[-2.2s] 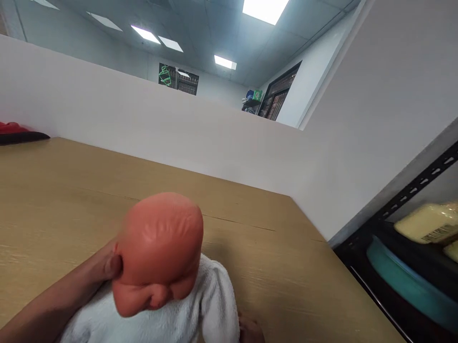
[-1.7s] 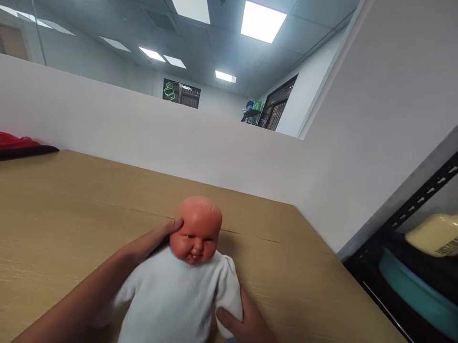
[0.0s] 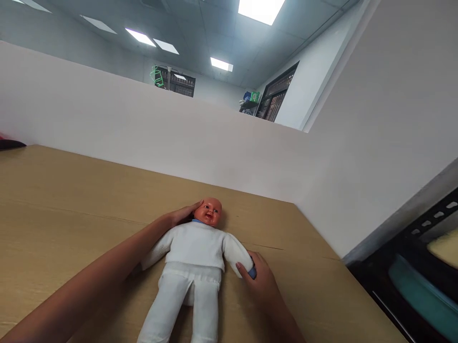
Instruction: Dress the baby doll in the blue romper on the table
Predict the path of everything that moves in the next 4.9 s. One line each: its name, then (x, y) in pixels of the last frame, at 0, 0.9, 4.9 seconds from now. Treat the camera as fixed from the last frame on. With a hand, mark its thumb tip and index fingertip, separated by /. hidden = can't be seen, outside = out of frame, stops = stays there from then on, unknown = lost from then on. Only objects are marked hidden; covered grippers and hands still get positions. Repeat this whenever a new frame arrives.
left hand: (206, 201)/(210, 216) (207, 201)/(210, 212) (201, 276)/(205, 186)
right hand: (239, 262)/(242, 255) (239, 258)/(239, 257) (219, 235)/(222, 226)

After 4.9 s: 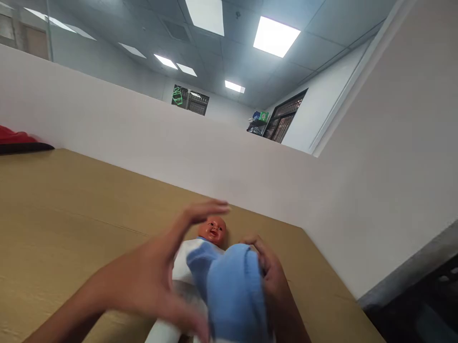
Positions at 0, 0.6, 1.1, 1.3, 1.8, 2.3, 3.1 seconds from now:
blue romper with cartoon patch: (230, 291) (169, 274) (160, 266) (160, 266) (233, 277) (251, 306) (214, 300)
left hand: (212, 308)/(222, 211) (169, 210)/(170, 202) (160, 202)/(177, 210) (160, 194)/(172, 196) (174, 226)/(179, 218) (183, 258)/(197, 256) (216, 245)/(206, 239)
right hand: (228, 261)/(232, 250) (200, 317)/(210, 262) (177, 328)/(173, 277) outside/(176, 320) (303, 253)/(308, 249) (321, 242)/(324, 238) (236, 285)/(230, 264)

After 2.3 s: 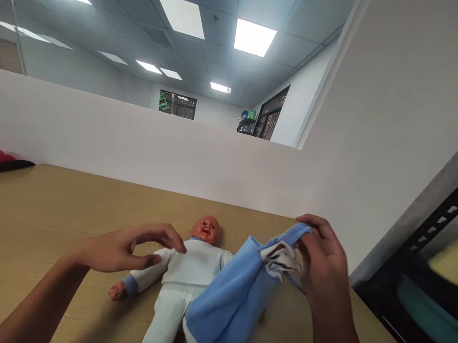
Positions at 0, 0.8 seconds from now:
blue romper with cartoon patch: (238, 291) (202, 289)
left hand: (171, 255)/(185, 252) (199, 238)/(191, 235)
right hand: (295, 225)/(300, 221) (223, 274)/(217, 256)

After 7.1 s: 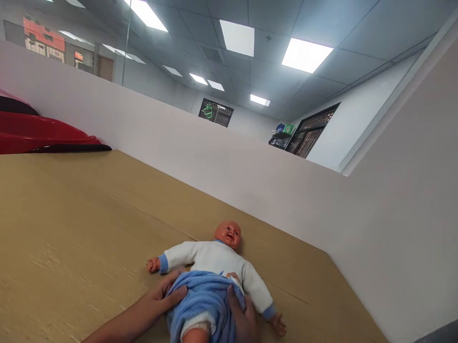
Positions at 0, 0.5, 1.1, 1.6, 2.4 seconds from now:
blue romper with cartoon patch: (204, 300) (195, 306) (195, 298) (215, 288) (217, 292)
left hand: (186, 287)/(198, 280) (191, 260)/(191, 270) (211, 266)/(206, 255) (220, 285)/(219, 274) (211, 256)/(211, 253)

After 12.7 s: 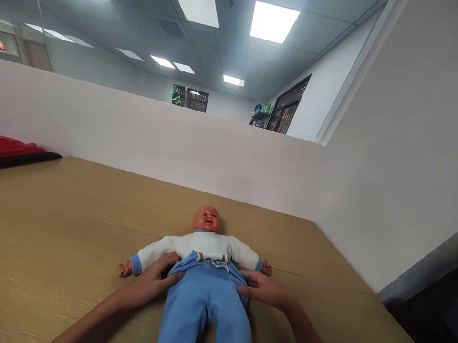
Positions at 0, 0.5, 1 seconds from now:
blue romper with cartoon patch: (205, 295) (198, 291) (193, 299)
left hand: (186, 272)/(185, 273) (177, 260)/(176, 266) (172, 271)/(172, 270)

